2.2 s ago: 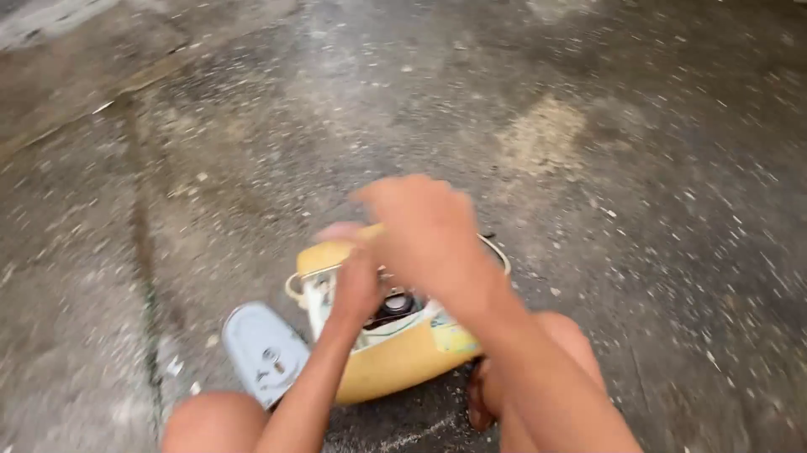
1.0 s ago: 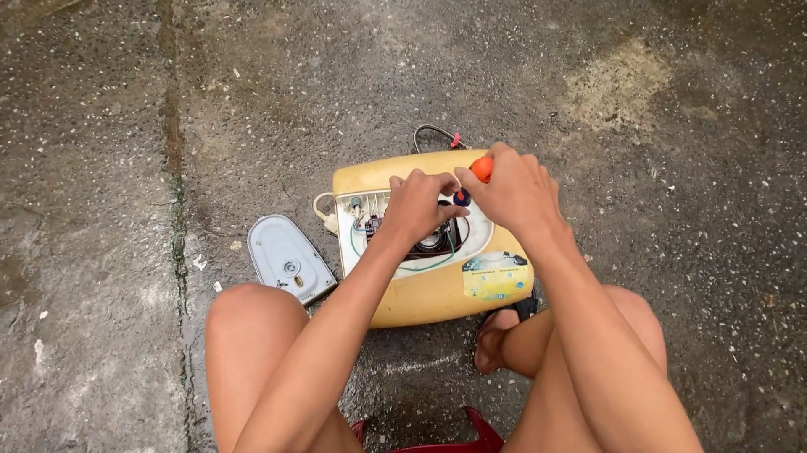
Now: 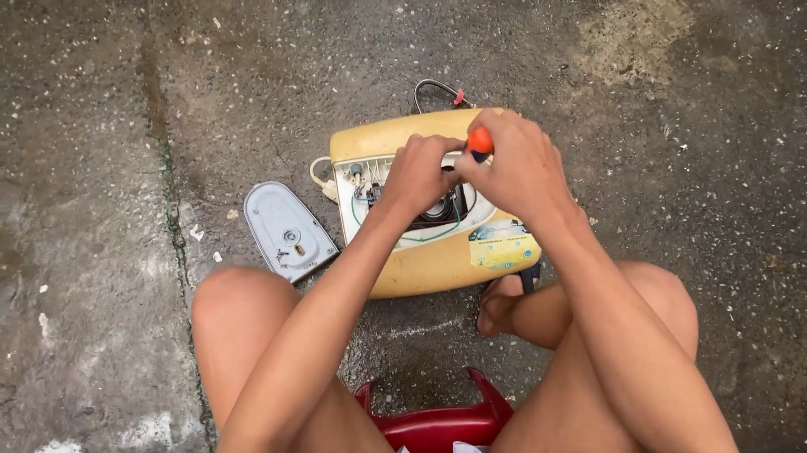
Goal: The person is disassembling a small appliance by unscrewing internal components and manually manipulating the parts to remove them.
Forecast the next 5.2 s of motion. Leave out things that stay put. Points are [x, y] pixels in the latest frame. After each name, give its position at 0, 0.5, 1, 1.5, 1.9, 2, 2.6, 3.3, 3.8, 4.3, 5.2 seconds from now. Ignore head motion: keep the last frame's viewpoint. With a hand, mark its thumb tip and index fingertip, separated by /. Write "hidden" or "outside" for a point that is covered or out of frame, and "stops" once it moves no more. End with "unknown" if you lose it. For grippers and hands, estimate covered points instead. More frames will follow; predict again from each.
orange and blue screwdriver: [479, 145] [467, 156] [472, 158] [471, 158] [474, 160] [479, 151] [471, 155] [467, 164] [460, 168] [469, 161] [469, 166]
left hand: [464, 179]/[464, 161] [452, 178]/[459, 177] [456, 188]/[465, 178] [463, 186]/[465, 178] [463, 196]/[472, 171] [463, 193]/[469, 171] [410, 198]/[450, 162] [394, 202]/[417, 187] [381, 205]/[401, 197] [392, 222]/[390, 207] [379, 229]/[379, 222]
right hand: [470, 159]/[476, 147] [451, 150]/[469, 128] [460, 169]/[458, 145] [459, 166]/[467, 128] [471, 173]/[462, 145] [451, 158]/[479, 136] [454, 140]/[495, 142] [450, 135]/[485, 116] [452, 171]/[457, 133] [468, 175]/[467, 118] [449, 143]/[485, 132]

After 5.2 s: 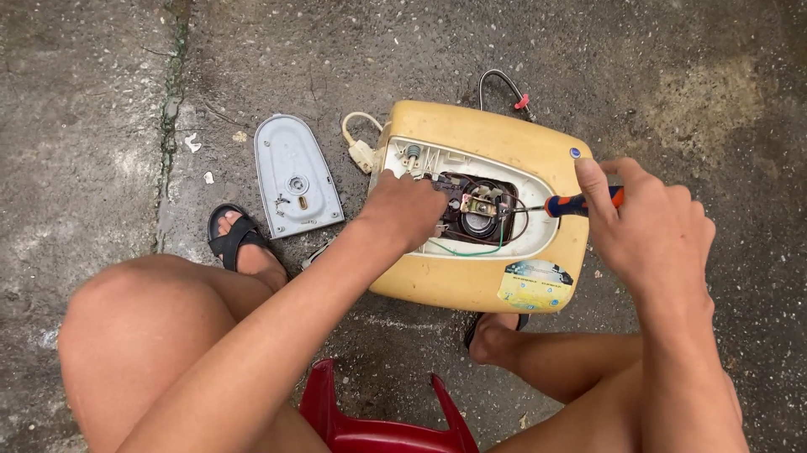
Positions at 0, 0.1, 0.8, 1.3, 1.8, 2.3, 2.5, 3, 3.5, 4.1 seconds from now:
orange and blue screwdriver: [570, 205] [567, 206] [559, 211] [562, 203] [560, 207] [567, 209] [572, 200] [574, 197] [585, 197] [636, 192]
left hand: [428, 229]/[428, 218] [422, 226]/[424, 222] [421, 236]/[421, 235] [415, 241]/[419, 232] [417, 246]/[414, 241] [414, 241]/[412, 238] [428, 252]/[418, 235] [431, 251]/[420, 230] [430, 250]/[420, 233] [461, 229]/[443, 211]
right hand: [566, 175]/[600, 171] [579, 181]/[599, 170] [564, 179]/[590, 177] [569, 189]/[594, 170] [582, 192]/[599, 156] [568, 186]/[599, 167] [571, 191]/[602, 160] [580, 204]/[598, 162] [593, 201]/[613, 158] [654, 186]/[701, 148]

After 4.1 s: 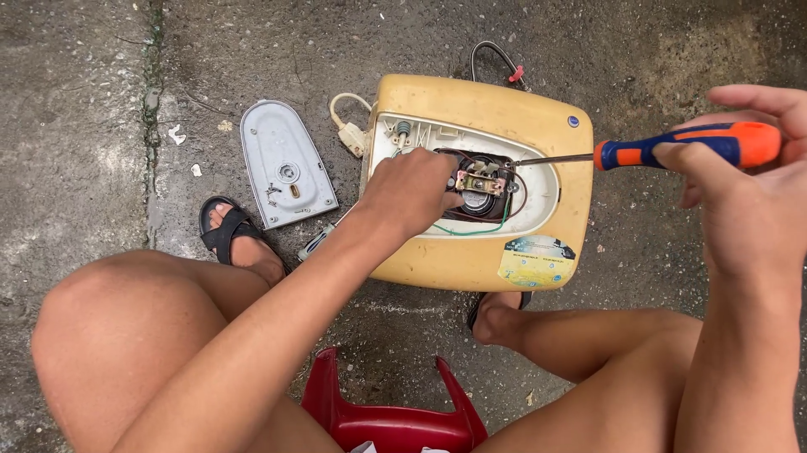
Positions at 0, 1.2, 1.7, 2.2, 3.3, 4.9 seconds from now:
orange and blue screwdriver: [643, 152] [634, 150] [647, 151] [659, 152] [772, 194] hidden
left hand: [458, 205]/[439, 187] [443, 171]/[425, 185] [292, 221]/[299, 230] [291, 210]/[295, 211] [493, 196]/[490, 178] [321, 246]/[317, 242]
right hand: [663, 145]/[715, 99] [705, 149]/[698, 142] unknown

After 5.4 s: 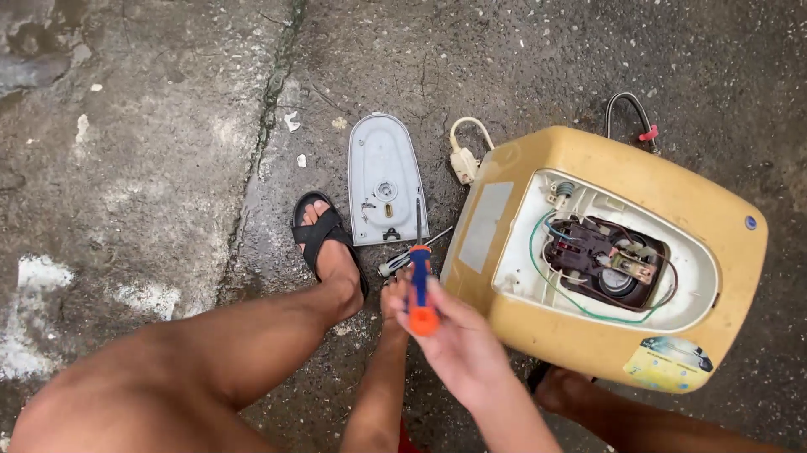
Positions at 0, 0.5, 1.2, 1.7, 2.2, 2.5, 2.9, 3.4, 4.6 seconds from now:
orange and blue screwdriver: [420, 279] [408, 252] [410, 254] [417, 259] stops
metal socket wrench: hidden hidden hidden [481, 283] outside outside outside [763, 256] [693, 252]
left hand: [410, 282]/[409, 278] [421, 299]/[418, 294] [406, 288]/[399, 287] [416, 240]/[414, 248] [761, 296]/[755, 288] outside [795, 281]/[789, 239] [761, 267]/[763, 237] [777, 275]/[768, 246]
right hand: [436, 286]/[416, 276] [390, 256]/[403, 255] [399, 253]/[411, 260] [453, 309]/[449, 298] outside/[799, 304] outside outside [778, 253]/[766, 251] [712, 253]/[713, 262]

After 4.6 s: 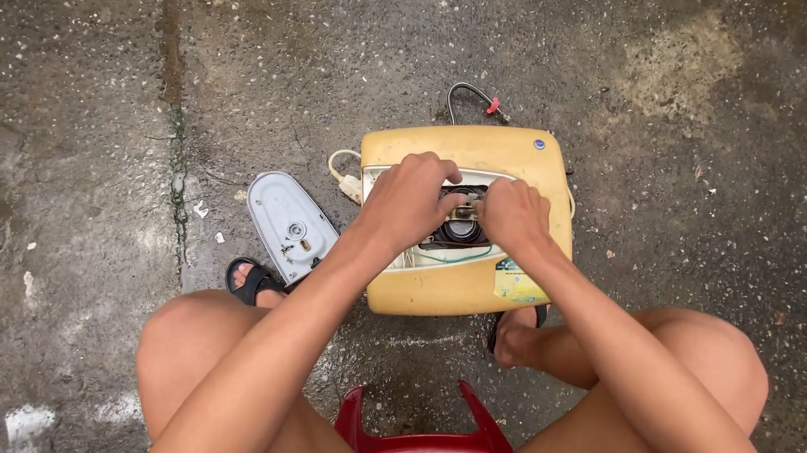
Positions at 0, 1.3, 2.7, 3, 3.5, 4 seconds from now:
left hand: [453, 198]/[454, 183] [427, 209]/[425, 196] [400, 205]/[395, 190] stops

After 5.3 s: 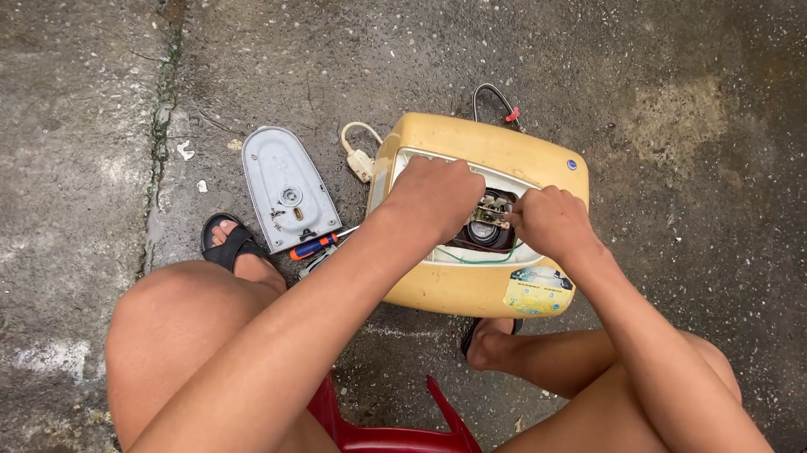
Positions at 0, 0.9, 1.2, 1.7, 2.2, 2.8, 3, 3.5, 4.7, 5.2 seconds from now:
left hand: [459, 205]/[458, 201] [462, 207]/[458, 198] [460, 209]/[456, 197] [459, 210]/[455, 199] [448, 200]/[449, 200] [442, 194]/[449, 203] [445, 196]/[452, 204] [451, 210]/[448, 207] stops
right hand: [514, 216]/[518, 219] [515, 202]/[518, 205] [519, 202]/[525, 205] stops

